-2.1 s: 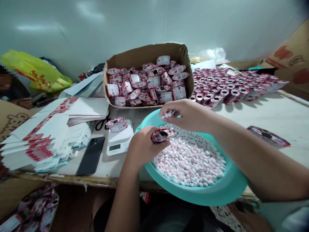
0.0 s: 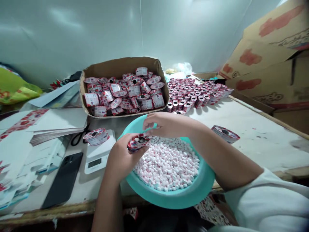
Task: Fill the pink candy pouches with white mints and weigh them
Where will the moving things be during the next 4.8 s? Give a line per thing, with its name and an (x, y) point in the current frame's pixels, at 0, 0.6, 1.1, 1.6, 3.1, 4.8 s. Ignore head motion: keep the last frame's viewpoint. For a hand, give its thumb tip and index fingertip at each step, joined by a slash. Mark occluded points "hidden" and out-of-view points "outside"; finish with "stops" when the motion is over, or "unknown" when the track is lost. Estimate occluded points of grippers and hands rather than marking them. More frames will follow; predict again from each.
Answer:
pink strawberry candy pouch: (138, 142) (139, 142) (139, 142) (138, 142) (112, 128) (97, 138)
pink strawberry candy pouch: (96, 137) (96, 137) (96, 137) (96, 137) (80, 127) (68, 125)
left hand: (147, 146)/(143, 137) (147, 146)/(143, 137) (145, 146)/(142, 137) (145, 146)/(141, 137) (87, 130)/(81, 121) (75, 125)/(70, 125)
right hand: (146, 133)/(144, 132) (154, 124)/(146, 120) (157, 127)/(149, 120) (147, 127)/(143, 126) (116, 129)/(111, 120) unknown

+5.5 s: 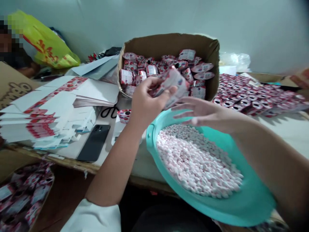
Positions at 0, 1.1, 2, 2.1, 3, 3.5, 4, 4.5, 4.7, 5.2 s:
pink strawberry candy pouch: (171, 87) (192, 106) (196, 106) (201, 104) (182, 122) (185, 117) (197, 105) (185, 120) (184, 120) (186, 114)
left hand: (172, 90)/(165, 87) (190, 111)/(185, 103) (200, 119)/(191, 100) (200, 109)/(186, 95) (183, 98)/(180, 110) stops
right hand: (185, 108)/(176, 102) (200, 94)/(191, 101) (205, 94)/(188, 98) (209, 91)/(191, 96) (173, 112)/(178, 119) (185, 98)/(178, 110) (205, 90)/(190, 100) (179, 105)/(186, 115) (176, 106)/(183, 117) (189, 98)/(181, 109)

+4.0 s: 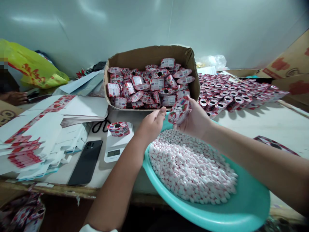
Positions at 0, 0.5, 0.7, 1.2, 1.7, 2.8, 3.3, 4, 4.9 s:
pink strawberry candy pouch: (179, 111) (171, 126) (170, 126) (172, 120) (182, 107) (183, 107) (173, 124) (174, 112) (160, 108)
left hand: (166, 106)/(167, 118) (166, 106)/(167, 117) (167, 106)/(167, 116) (167, 107)/(167, 117) (165, 107)/(167, 117) (163, 106)/(163, 113) (165, 106)/(165, 116) (180, 120)/(174, 114) (156, 103)/(155, 113)
right hand: (184, 95)/(173, 106) (163, 113)/(172, 121) (160, 114)/(170, 123) (173, 103)/(166, 115) (187, 94)/(176, 102) (185, 94)/(176, 107) (165, 108)/(167, 118) (179, 102)/(167, 108) unknown

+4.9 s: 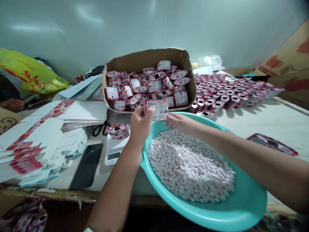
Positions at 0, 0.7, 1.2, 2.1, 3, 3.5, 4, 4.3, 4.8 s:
pink strawberry candy pouch: (118, 131) (118, 131) (118, 131) (86, 120) (162, 131) (164, 132) (166, 124) (154, 120) (92, 115)
pink strawberry candy pouch: (157, 110) (156, 110) (144, 116) (116, 129) (118, 132) stops
left hand: (153, 106)/(152, 115) (157, 113)/(153, 115) (115, 128)/(108, 118) (99, 118)/(91, 112) (166, 137)/(164, 121) (164, 137)/(165, 121) (167, 141)/(159, 113) (156, 128)/(150, 114) (103, 117)/(94, 113)

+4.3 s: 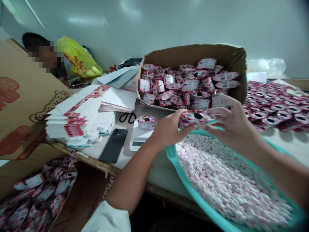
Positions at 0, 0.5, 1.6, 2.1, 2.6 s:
pink strawberry candy pouch: (196, 119) (132, 101) (130, 102) (85, 27) (109, 64)
left hand: (196, 127)/(189, 112) (136, 106)/(129, 100) (136, 104)/(128, 99) (100, 47)/(63, 33) (114, 70)/(105, 64)
right hand: (202, 126)/(217, 97) (181, 160)/(178, 159) (189, 151)/(187, 154) (186, 141)/(184, 149) (172, 125)/(170, 127)

